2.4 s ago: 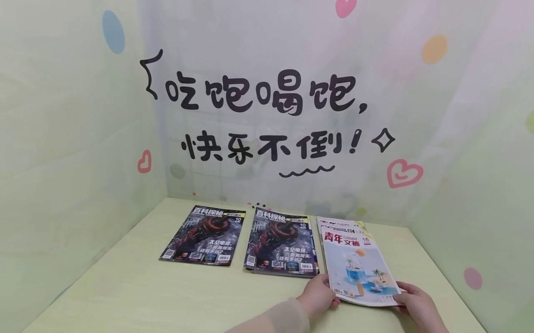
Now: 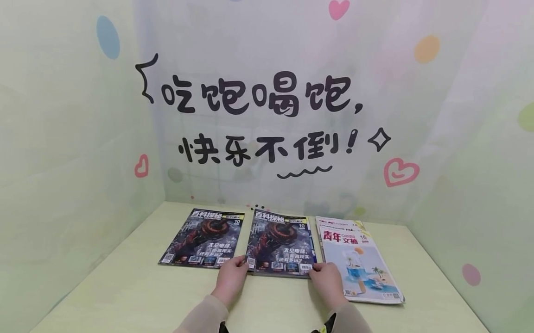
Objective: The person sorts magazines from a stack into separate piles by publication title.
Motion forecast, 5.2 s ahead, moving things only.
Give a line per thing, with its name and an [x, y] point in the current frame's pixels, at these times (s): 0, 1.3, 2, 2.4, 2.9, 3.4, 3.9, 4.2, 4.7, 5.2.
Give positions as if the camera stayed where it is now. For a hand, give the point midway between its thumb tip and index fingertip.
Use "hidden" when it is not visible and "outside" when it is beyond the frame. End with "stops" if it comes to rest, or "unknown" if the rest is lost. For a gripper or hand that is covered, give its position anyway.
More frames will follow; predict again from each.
dark science magazine: [281, 244] [279, 254] [278, 257] [278, 259] [277, 258] [269, 251] [243, 247] [224, 245] [206, 248] [200, 247]
left hand: [237, 258] [234, 272] [237, 271] [235, 271] [234, 269] [227, 266] [200, 263] [182, 264] [160, 262] [151, 263]
right hand: [303, 268] [304, 278] [303, 277] [303, 278] [302, 277] [295, 272] [268, 264] [251, 261] [230, 262] [221, 266]

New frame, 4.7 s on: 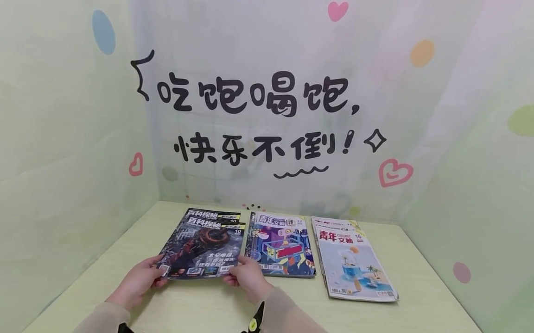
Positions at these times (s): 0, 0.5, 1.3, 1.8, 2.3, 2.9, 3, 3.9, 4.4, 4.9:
purple illustrated magazine: [279, 244] [279, 244] [279, 244] [279, 244] [280, 244] [280, 244] [279, 244] [279, 252] [277, 255] [276, 258]
left hand: [155, 263] [146, 263] [163, 251] [218, 255] [245, 254] [247, 257] [246, 257] [242, 269] [239, 272] [237, 271]
right hand: [227, 262] [217, 266] [225, 267] [275, 257] [303, 260] [301, 263] [301, 263] [299, 270] stops

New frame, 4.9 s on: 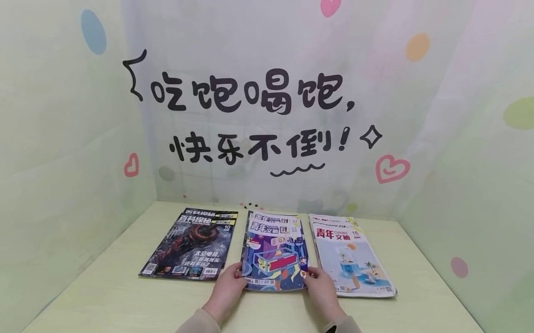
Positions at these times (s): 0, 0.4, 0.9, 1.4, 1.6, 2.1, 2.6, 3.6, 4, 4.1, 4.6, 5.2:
purple illustrated magazine: [273, 256] [273, 256] [273, 257] [273, 256] [273, 255] [280, 250] [307, 253] [352, 260] stops
left hand: [234, 270] [235, 270] [236, 271] [235, 270] [235, 270] [241, 269] [268, 272] [323, 275] [321, 283] [319, 282] [287, 262] [249, 249]
right hand: [299, 272] [296, 274] [296, 274] [296, 273] [296, 272] [304, 270] [332, 274] [380, 279] [380, 280] [380, 277] [343, 254] [300, 253]

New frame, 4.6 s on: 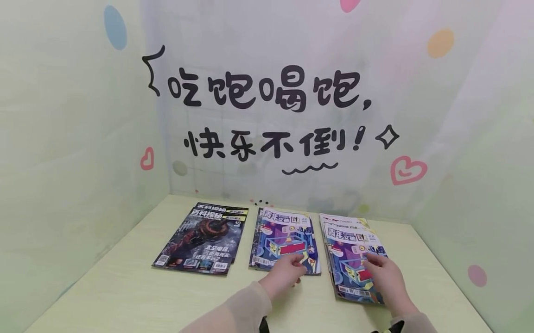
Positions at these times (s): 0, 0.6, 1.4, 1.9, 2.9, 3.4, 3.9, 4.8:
left hand: [297, 261] [259, 246] [250, 252] [250, 254] [248, 259] [247, 260] stops
right hand: [354, 256] [311, 252] [303, 261] [303, 262] [303, 265] stops

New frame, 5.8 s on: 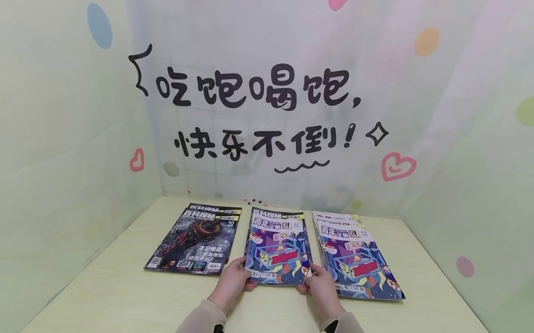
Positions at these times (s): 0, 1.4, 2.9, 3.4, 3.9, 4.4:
purple illustrated magazine: [278, 250] [313, 246] [362, 268] stops
dark science magazine: [279, 212] [279, 212] [279, 212] [279, 212] [279, 212] [278, 239]
left hand: [239, 264] [276, 266] [326, 286] [307, 272] [270, 253] [243, 251]
right hand: [299, 270] [341, 271] [391, 291] [358, 262] [313, 253] [298, 257]

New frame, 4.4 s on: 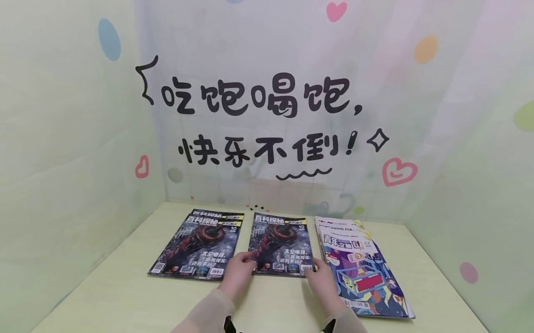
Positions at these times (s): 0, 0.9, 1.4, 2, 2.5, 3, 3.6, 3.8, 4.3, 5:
dark science magazine: [280, 244] [280, 244] [280, 246] [279, 250] [278, 250] [278, 250] [278, 250] [278, 251] [274, 247] [222, 248]
left hand: [245, 256] [240, 262] [241, 262] [239, 262] [237, 262] [237, 263] [236, 261] [236, 262] [234, 260] [178, 266]
right hand: [300, 262] [297, 266] [300, 266] [299, 268] [299, 268] [300, 269] [301, 271] [301, 271] [299, 272] [249, 273]

